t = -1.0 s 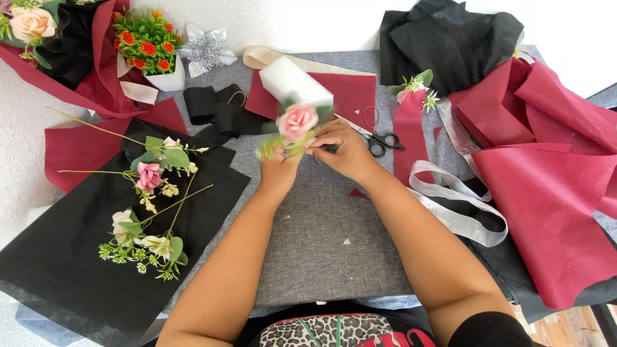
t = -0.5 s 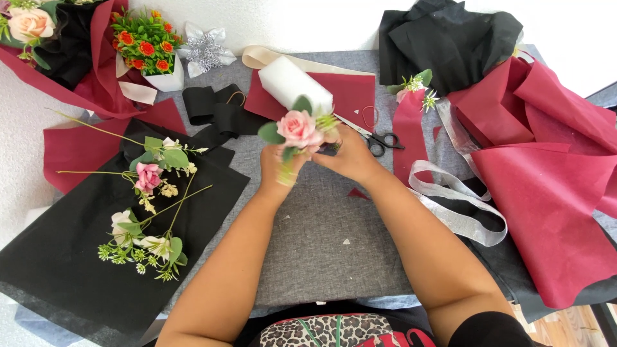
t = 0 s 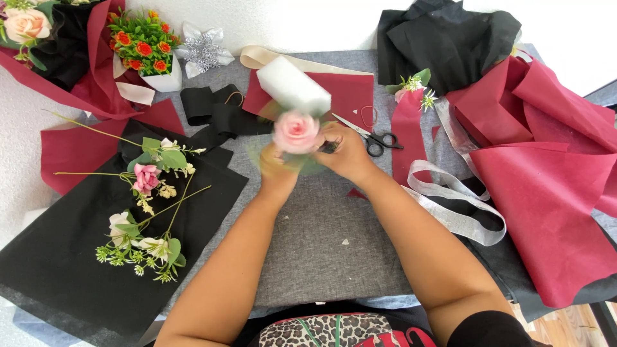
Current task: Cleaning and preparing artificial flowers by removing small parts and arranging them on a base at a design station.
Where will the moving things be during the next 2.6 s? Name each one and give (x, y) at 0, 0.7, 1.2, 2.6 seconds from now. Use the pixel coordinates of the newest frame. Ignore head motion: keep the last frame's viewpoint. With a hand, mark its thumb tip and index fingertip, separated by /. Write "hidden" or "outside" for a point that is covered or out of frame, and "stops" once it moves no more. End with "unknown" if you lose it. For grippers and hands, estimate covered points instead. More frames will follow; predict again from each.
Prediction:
pink artificial rose stem with leaves: (296, 134) (312, 126) (291, 108) (302, 132)
left hand: (315, 143)/(312, 145) (318, 150)/(309, 144) (298, 134)/(307, 129) (305, 147)/(269, 110)
right hand: (308, 153)/(313, 151) (305, 150)/(305, 139) (299, 152)/(297, 146) (309, 154)/(318, 157)

